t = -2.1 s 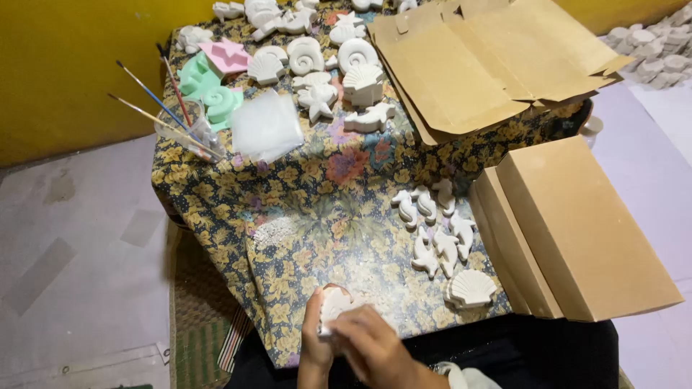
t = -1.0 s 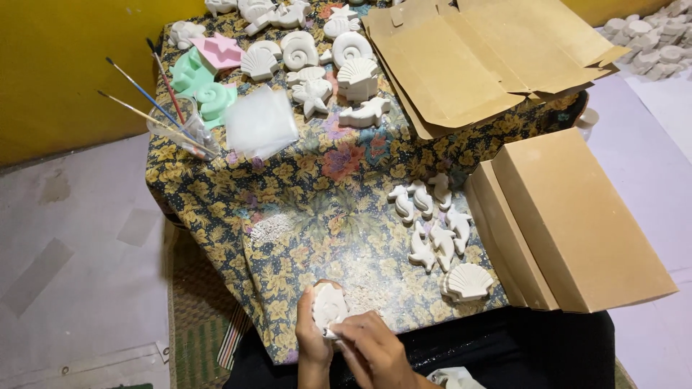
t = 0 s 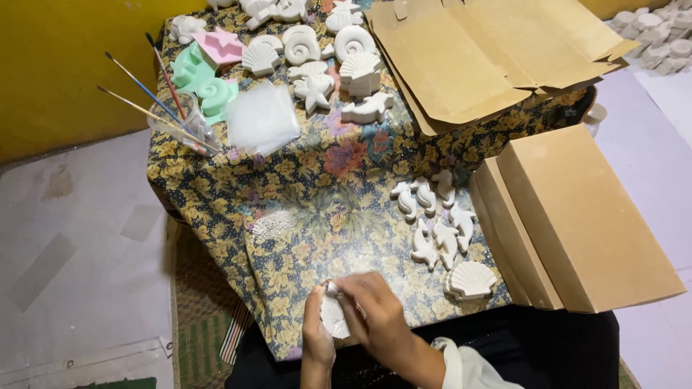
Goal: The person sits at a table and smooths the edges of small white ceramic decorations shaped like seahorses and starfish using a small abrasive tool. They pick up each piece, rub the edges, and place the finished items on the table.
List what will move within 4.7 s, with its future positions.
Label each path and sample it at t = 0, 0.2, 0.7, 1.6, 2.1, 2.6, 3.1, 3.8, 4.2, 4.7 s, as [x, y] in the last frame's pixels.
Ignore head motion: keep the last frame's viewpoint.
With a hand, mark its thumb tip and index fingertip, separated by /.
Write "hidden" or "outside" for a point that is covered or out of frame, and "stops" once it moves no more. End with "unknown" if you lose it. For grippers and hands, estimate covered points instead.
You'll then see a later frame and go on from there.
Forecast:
white ceramic scallop shell: [334, 311] [330, 304] [331, 309] [334, 311] [335, 313] [333, 304] [336, 307] [314, 286] [312, 292] [320, 299]
small abrasive stick: [334, 290] [318, 330] [338, 301] [340, 294] [335, 291] [332, 316] [358, 308] [388, 298] [396, 283] [413, 297]
left hand: [316, 292]/[344, 286] [313, 293]/[341, 290] [311, 293]/[341, 282] [313, 297]/[340, 286] [319, 295]/[345, 288] [316, 292]/[347, 283] [317, 288]/[350, 288] [295, 277]/[316, 261] [293, 287]/[307, 265] [293, 297]/[311, 271]
right hand: [338, 299]/[334, 282] [324, 339]/[318, 325] [344, 311]/[337, 295] [341, 302]/[336, 285] [339, 303]/[334, 286] [340, 324]/[333, 309] [340, 318]/[340, 301] [391, 308]/[383, 290] [389, 289]/[388, 270] [340, 334]/[338, 273]

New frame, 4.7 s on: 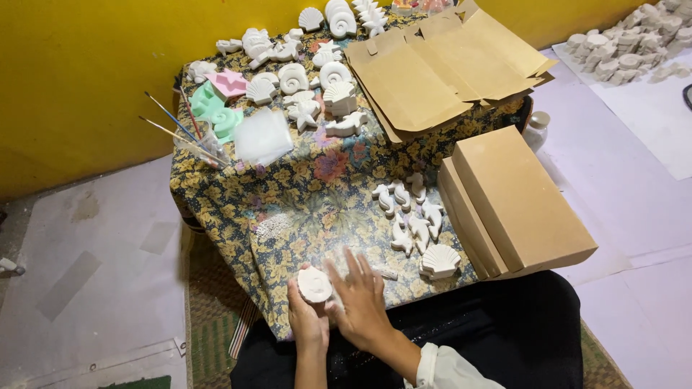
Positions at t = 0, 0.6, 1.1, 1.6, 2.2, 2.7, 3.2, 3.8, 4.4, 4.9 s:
white ceramic scallop shell: [314, 285] [320, 287] [320, 288] [326, 296] [323, 291] [327, 290] stops
left hand: [290, 282]/[306, 263] [296, 287]/[313, 266] [307, 295]/[314, 271] [311, 297]/[325, 275] [318, 295]/[312, 277] [327, 298]/[314, 275] [308, 295]/[327, 272] [311, 295]/[333, 292] [309, 297]/[331, 289] [308, 294]/[332, 281]
right hand: [327, 305]/[327, 262] [331, 296]/[332, 257] [323, 326]/[300, 293] [327, 317]/[318, 277] [342, 299]/[336, 267] [351, 291]/[332, 265] [359, 278]/[363, 286] [331, 326]/[318, 292] [339, 322]/[321, 295] [340, 339]/[323, 306]

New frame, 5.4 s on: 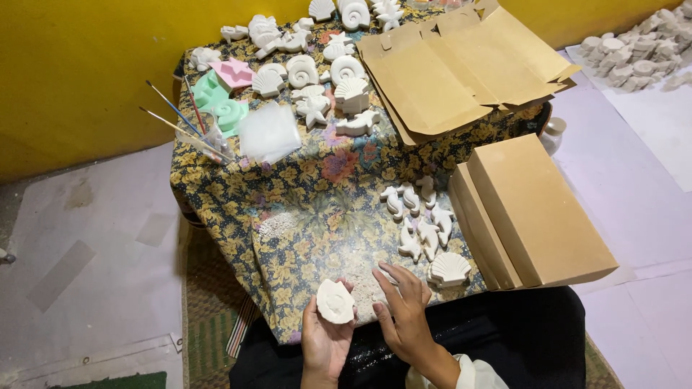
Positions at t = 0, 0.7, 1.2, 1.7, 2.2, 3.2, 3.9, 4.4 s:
white ceramic scallop shell: [335, 301] [341, 314] [341, 305] [363, 287] [433, 242] [436, 260] [447, 281] [447, 281]
white ceramic scallop shell: [450, 268] [450, 268] [450, 268] [450, 268] [450, 268] [450, 268] [410, 362] [422, 322]
left hand: [312, 299]/[338, 279] [318, 302]/[349, 287] [316, 302]/[341, 284] [332, 307]/[343, 291] [243, 339]/[234, 328] [251, 345]/[244, 332] [380, 342]/[390, 322] [384, 334]/[381, 313]
right hand: [373, 302]/[373, 271] [352, 328]/[334, 287] [373, 291]/[376, 256] [370, 297]/[367, 266] [419, 273]/[424, 218] [450, 273]/[430, 252] [396, 352]/[380, 308] [421, 315]/[399, 279]

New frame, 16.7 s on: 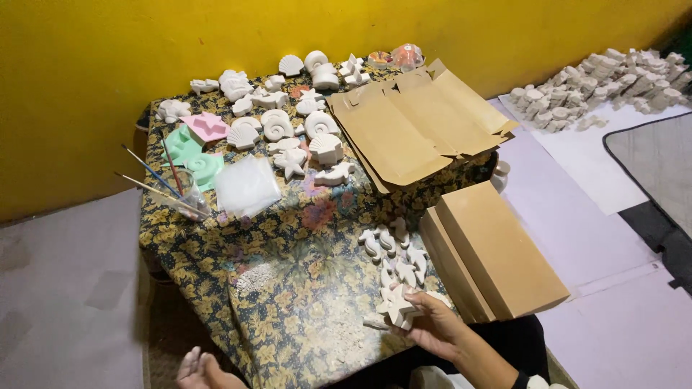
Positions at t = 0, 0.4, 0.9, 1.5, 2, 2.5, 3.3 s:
white ceramic scallop shell: [438, 300] [438, 300] [438, 300] [438, 300] [438, 300] [535, 285] [519, 296]
white ceramic starfish: [396, 306] [394, 330] [389, 302] [407, 270] [422, 224] [422, 223] [425, 230]
white ceramic starfish: [405, 313] [406, 324] [451, 325] [467, 257] [455, 223] stops
left hand: [203, 359]/[194, 359] [414, 341]/[386, 306] [396, 317]/[383, 284] [416, 282]/[397, 260] [424, 234]/[413, 214] [426, 233]/[415, 213] [489, 276]/[477, 249]
right hand: [408, 299]/[393, 289] [415, 329]/[403, 295] [462, 324]/[455, 304] [462, 253]/[459, 244] [467, 218]/[469, 197] [521, 293]/[526, 255] [539, 296]/[517, 257]

